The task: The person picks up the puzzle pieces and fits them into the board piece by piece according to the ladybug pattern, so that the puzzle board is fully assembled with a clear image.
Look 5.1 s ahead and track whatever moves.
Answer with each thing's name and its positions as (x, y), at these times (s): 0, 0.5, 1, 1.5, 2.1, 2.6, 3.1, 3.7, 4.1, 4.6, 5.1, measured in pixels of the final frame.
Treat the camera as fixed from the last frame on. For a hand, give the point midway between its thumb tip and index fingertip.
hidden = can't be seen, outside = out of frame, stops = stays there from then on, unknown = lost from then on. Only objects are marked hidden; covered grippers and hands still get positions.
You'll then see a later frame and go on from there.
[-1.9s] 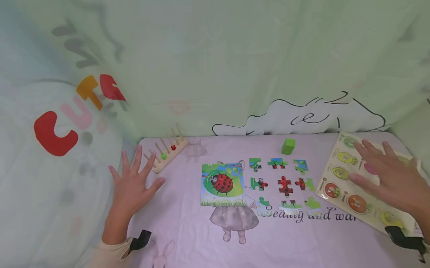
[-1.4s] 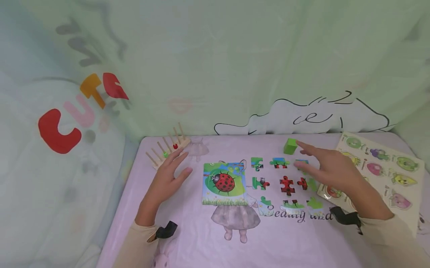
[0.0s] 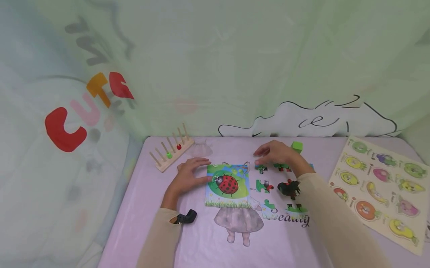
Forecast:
green corner puzzle piece: (261, 167) (261, 166) (261, 166) (261, 165) (261, 164) (257, 163) (247, 165) (229, 169) (220, 172) (217, 172) (215, 173)
right hand: (264, 159) (266, 161) (268, 163) (269, 163) (269, 161) (265, 158) (258, 160) (243, 164) (235, 167) (230, 167) (230, 169)

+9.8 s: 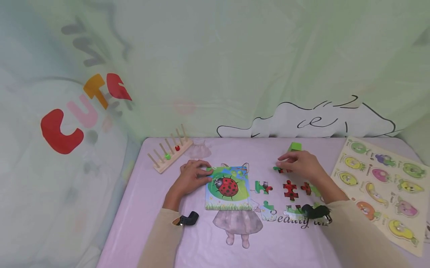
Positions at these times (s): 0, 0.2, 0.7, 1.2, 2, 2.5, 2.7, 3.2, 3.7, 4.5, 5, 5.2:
blue and red edge puzzle piece: (282, 167) (282, 167) (282, 167) (282, 168) (284, 170) (282, 169) (282, 169) (272, 167) (259, 167) (237, 170) (230, 172) (229, 173)
right hand: (287, 163) (290, 164) (291, 165) (292, 167) (295, 168) (295, 168) (291, 165) (282, 163) (269, 164) (251, 168) (245, 171) (245, 171)

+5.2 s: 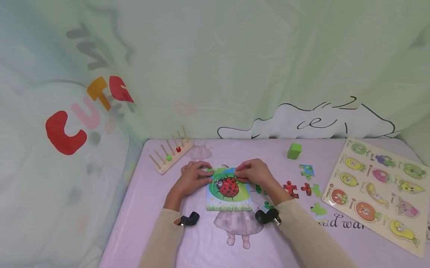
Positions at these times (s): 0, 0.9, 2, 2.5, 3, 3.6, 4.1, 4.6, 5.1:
left hand: (223, 176) (223, 176) (226, 173) (228, 172) (231, 173) (233, 174) (236, 176) stops

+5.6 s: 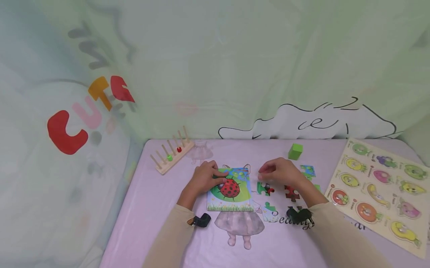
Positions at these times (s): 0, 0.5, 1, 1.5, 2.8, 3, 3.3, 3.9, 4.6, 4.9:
right hand: (268, 175) (270, 182) (272, 185) (274, 184) (277, 185) (276, 186) (277, 185) (303, 171) (314, 170) (314, 170)

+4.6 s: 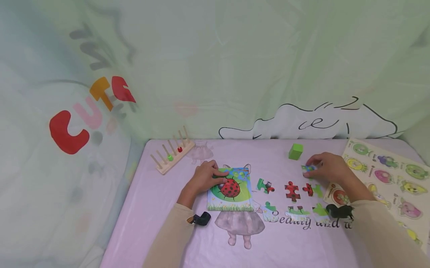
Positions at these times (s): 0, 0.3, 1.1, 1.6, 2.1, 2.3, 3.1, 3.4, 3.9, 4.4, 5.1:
blue corner puzzle piece: (308, 170) (309, 170) (289, 172) (272, 173) (254, 171) (248, 173) (241, 174) stops
left hand: (238, 177) (238, 177) (238, 177) (238, 177) (238, 177) (238, 177) (238, 176) (238, 176) (237, 176) (240, 175) (247, 174)
right hand: (314, 170) (314, 170) (295, 168) (280, 168) (266, 167) (261, 168) (253, 170) stops

